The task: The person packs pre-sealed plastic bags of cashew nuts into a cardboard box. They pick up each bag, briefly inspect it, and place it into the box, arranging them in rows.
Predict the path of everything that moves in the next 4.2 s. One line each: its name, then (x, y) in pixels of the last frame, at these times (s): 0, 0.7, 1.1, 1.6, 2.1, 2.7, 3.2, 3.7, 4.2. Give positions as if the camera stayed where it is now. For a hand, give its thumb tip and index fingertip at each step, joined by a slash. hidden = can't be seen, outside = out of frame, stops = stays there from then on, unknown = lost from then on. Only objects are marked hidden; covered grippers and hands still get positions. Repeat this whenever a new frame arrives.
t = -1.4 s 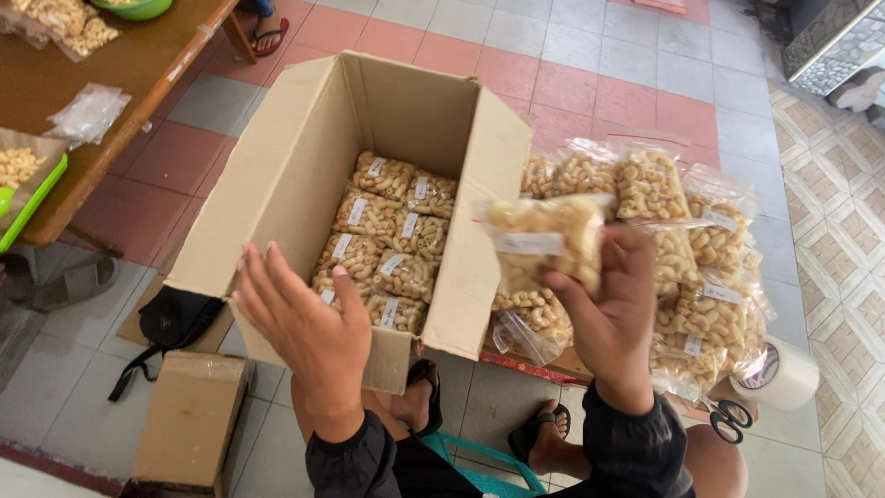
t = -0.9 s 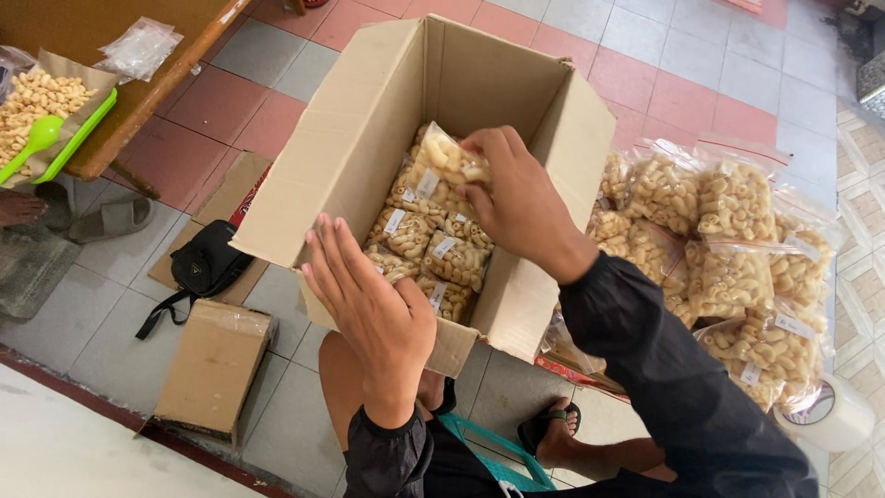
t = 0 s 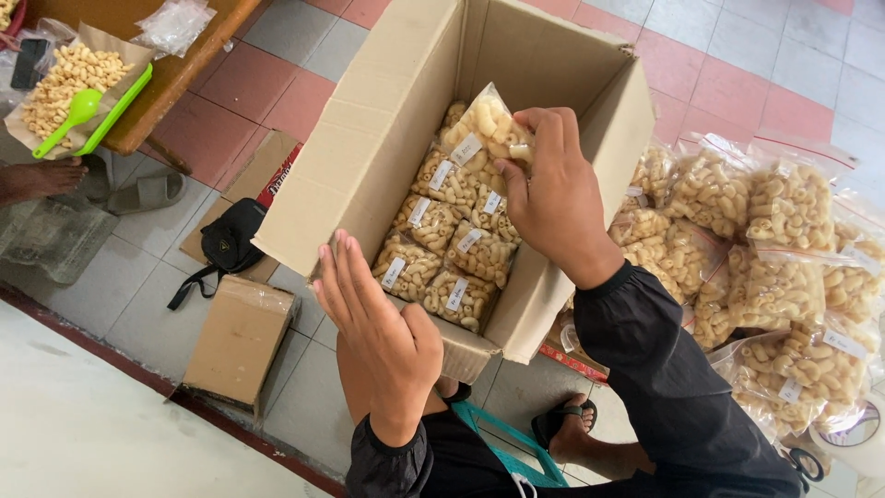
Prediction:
clear labeled bag of cashews: (480, 137) (470, 154) (462, 165) (433, 181) (435, 202) (428, 220) (430, 222) stops
left hand: (388, 310)/(353, 240) (407, 288)/(362, 215) (421, 293)/(357, 213) (423, 285)/(360, 238) (430, 287)/(327, 268) stops
right hand: (508, 162)/(520, 126) (497, 162)/(508, 129) (489, 179)/(495, 142) (451, 184)/(455, 155) (451, 182)/(459, 192) (449, 196)/(438, 175) (455, 197)/(440, 180) (459, 200)/(447, 196) (464, 200)/(457, 206)

